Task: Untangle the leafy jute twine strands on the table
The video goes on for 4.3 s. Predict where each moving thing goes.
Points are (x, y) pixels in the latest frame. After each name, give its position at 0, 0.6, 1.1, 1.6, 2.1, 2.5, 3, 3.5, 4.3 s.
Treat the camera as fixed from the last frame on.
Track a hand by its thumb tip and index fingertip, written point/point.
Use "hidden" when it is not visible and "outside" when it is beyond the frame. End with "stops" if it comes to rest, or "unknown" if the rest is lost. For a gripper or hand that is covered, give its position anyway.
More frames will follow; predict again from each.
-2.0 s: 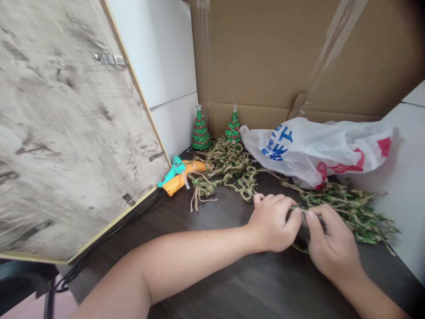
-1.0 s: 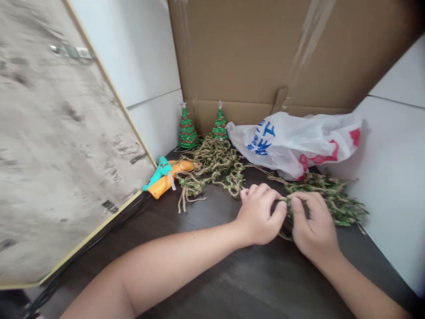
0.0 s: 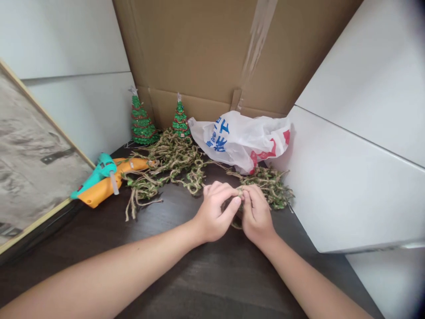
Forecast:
leafy jute twine strand: (239, 199) (235, 196) (231, 197) (235, 206) (236, 198) (234, 203) (235, 199) (237, 192) (236, 196)
left hand: (241, 198)/(242, 203) (234, 194)/(237, 194) (228, 191)/(230, 197) (232, 194)/(230, 206) (228, 195)/(233, 181) (222, 188)/(231, 187) (224, 189)/(232, 187) (235, 194)/(237, 199) (233, 190)/(231, 193)
right hand: (245, 194)/(237, 195) (234, 202)/(230, 202) (232, 201)/(232, 200) (237, 200)/(234, 199) (242, 192)/(239, 193) (234, 196)/(233, 192) (237, 196)/(237, 187) (238, 195)/(234, 192) (244, 193)/(238, 194)

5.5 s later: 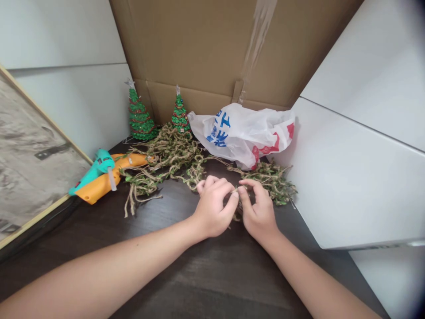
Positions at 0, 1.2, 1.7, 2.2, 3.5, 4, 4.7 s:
leafy jute twine strand: (237, 195) (239, 191) (240, 190) (233, 194) (235, 194) (233, 192) (240, 186)
left hand: (237, 191)/(232, 202) (237, 195)/(237, 207) (239, 192)/(247, 193) (230, 185)/(235, 194) (230, 189)/(237, 176) (224, 183)/(232, 181) (236, 191)/(244, 189)
right hand: (241, 189)/(239, 186) (243, 191)/(237, 183) (242, 191)/(235, 188) (237, 195)/(227, 189) (239, 190)/(234, 190) (241, 190)/(239, 183) (239, 191)/(232, 192)

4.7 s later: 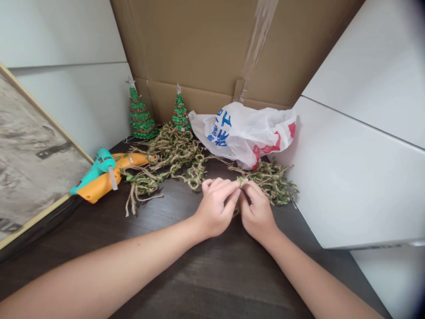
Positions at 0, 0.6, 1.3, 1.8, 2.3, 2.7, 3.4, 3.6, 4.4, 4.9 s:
leafy jute twine strand: (241, 185) (235, 191) (238, 197) (237, 196) (239, 193) (238, 190) (235, 184) (234, 184) (237, 184) (240, 187)
left hand: (238, 191)/(245, 188) (228, 181)/(235, 183) (234, 189)/(242, 178) (230, 191)/(240, 181) (237, 189)/(234, 194) (236, 187)/(233, 199) (234, 183)/(237, 185) (231, 183)/(232, 193) (236, 187)/(233, 198) (239, 189)/(235, 200)
right hand: (240, 190)/(233, 191) (241, 189)/(237, 188) (240, 191)/(232, 189) (241, 192)/(238, 180) (242, 189)/(237, 181) (243, 189)/(236, 181) (239, 191)/(235, 198) (238, 194)/(236, 204) (237, 192)/(231, 187) (242, 192)/(236, 187)

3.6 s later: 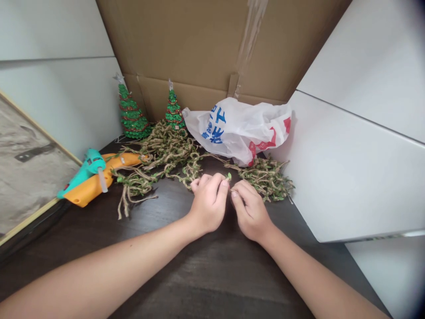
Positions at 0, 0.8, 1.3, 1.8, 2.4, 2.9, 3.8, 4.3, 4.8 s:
leafy jute twine strand: (230, 183) (233, 182) (236, 185) (235, 190) (230, 187) (236, 190) hidden hidden hidden
leafy jute twine strand: (190, 170) (190, 170) (190, 170) (190, 170) (190, 170) (190, 170) (190, 170) (190, 170) (196, 163)
left hand: (226, 181)/(228, 192) (231, 185)/(229, 197) (234, 188)/(231, 198) (231, 184)/(228, 192) (227, 181)/(230, 180) (235, 190)/(239, 185) (237, 197)/(239, 182) (240, 206)/(240, 205) (237, 207)/(231, 212)
right hand: (233, 192)/(232, 202) (233, 190)/(227, 186) (238, 190)/(232, 185) (242, 189)/(236, 196) (237, 189)/(230, 186) (238, 189)/(233, 183) unknown

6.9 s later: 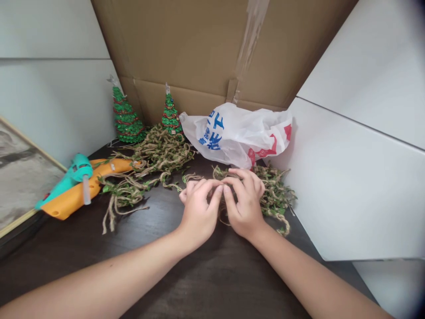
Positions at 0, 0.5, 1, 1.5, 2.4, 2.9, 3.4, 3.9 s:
leafy jute twine strand: (221, 186) (234, 187) (219, 188) (226, 191) (227, 188) (220, 182) (216, 185) (219, 185)
left hand: (222, 188)/(224, 188) (218, 186)/(218, 187) (221, 190)/(222, 189) (217, 186)/(219, 183) (226, 192)/(227, 199) (221, 186)/(227, 179) (212, 185)/(218, 194) (220, 186)/(218, 202)
right hand: (227, 188)/(223, 181) (261, 185)/(253, 186) (226, 190)/(222, 184) (240, 184)/(236, 178) (234, 185)/(228, 183) (224, 190)/(217, 188) (226, 190)/(218, 189) (231, 192)/(220, 190)

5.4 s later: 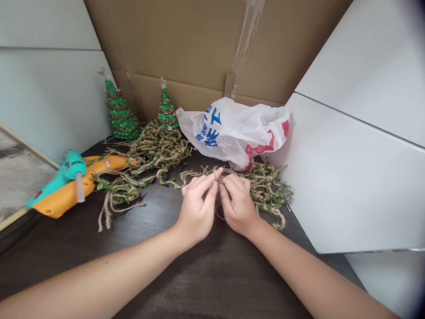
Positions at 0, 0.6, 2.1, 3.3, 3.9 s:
left hand: (216, 184)/(224, 173) (215, 182)/(217, 198) (211, 181)/(215, 187) (215, 181)/(215, 186) (217, 187)/(213, 181)

